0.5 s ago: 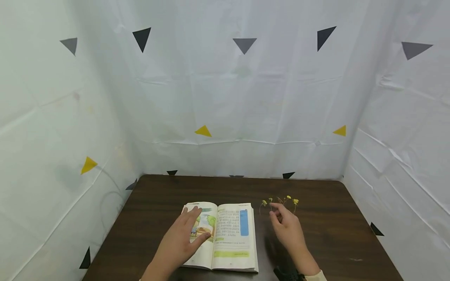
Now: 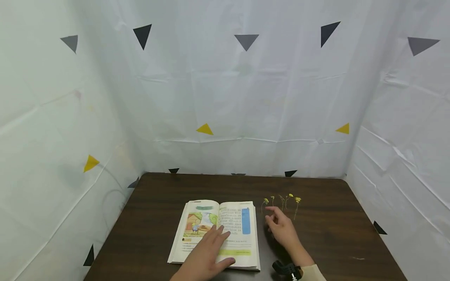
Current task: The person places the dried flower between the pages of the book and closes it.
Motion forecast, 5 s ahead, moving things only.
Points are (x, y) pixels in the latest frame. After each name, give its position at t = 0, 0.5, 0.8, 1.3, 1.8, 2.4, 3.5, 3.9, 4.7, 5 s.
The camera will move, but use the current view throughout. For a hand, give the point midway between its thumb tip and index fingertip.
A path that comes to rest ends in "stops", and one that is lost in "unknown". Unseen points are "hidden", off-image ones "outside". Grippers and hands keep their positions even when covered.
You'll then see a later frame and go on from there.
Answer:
short dried flower with greenish head: (264, 204) (264, 204) (264, 204) (264, 204) (268, 207) (268, 207) (267, 209) (269, 211) (235, 207) (229, 211)
right hand: (265, 209) (265, 209) (261, 211) (262, 211) (265, 214) (267, 214) (270, 216) (270, 219) (237, 215) (233, 217)

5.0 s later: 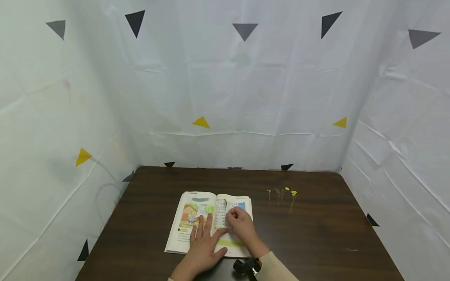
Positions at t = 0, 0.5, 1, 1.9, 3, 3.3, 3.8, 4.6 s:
short dried flower with greenish head: (226, 205) (218, 209) stops
right hand: (229, 212) (225, 213) (224, 215) (233, 223) (246, 238) stops

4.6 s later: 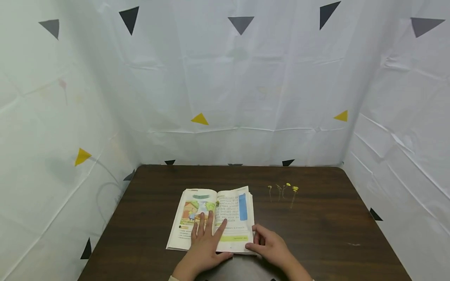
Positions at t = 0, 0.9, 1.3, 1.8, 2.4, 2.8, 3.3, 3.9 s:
left hand: (231, 232) (231, 231) (224, 230) (212, 228) (190, 216) (199, 222) (230, 229) (230, 229)

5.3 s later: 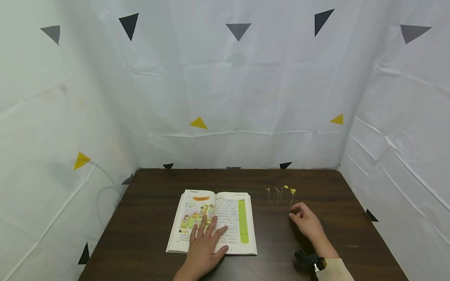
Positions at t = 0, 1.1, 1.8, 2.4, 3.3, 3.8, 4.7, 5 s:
long dried flower with large yellow head: (292, 197) (293, 195) (301, 200) (296, 200) (297, 202) (290, 199) (241, 209) (232, 210)
right hand: (289, 208) (290, 204) (301, 212) (298, 212) (301, 207) (294, 205) (249, 215) (239, 217)

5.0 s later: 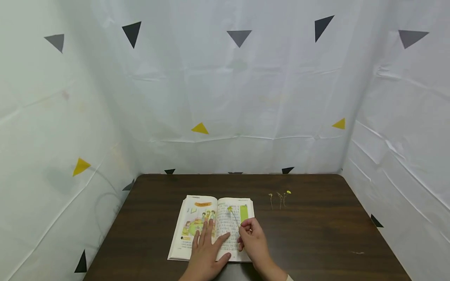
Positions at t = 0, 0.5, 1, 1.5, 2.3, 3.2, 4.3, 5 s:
long dried flower with large yellow head: (234, 215) (227, 218) (222, 219) stops
right hand: (241, 222) (234, 225) (229, 227) (224, 231) (248, 242) (250, 240) (249, 239) (242, 233)

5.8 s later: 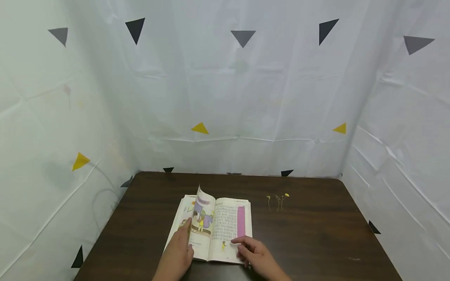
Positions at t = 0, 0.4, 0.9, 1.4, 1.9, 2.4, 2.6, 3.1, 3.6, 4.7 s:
thin dried flower with small yellow head: (269, 202) (269, 202) (269, 202) (269, 202) (269, 202) (269, 202) (269, 202) (266, 208) (266, 208) (263, 209)
left hand: (194, 228) (193, 233) (221, 233) (230, 235) (232, 238) stops
right hand: (236, 240) (236, 241) (236, 241) (236, 240) (245, 233) (268, 215) (268, 212) (270, 213) stops

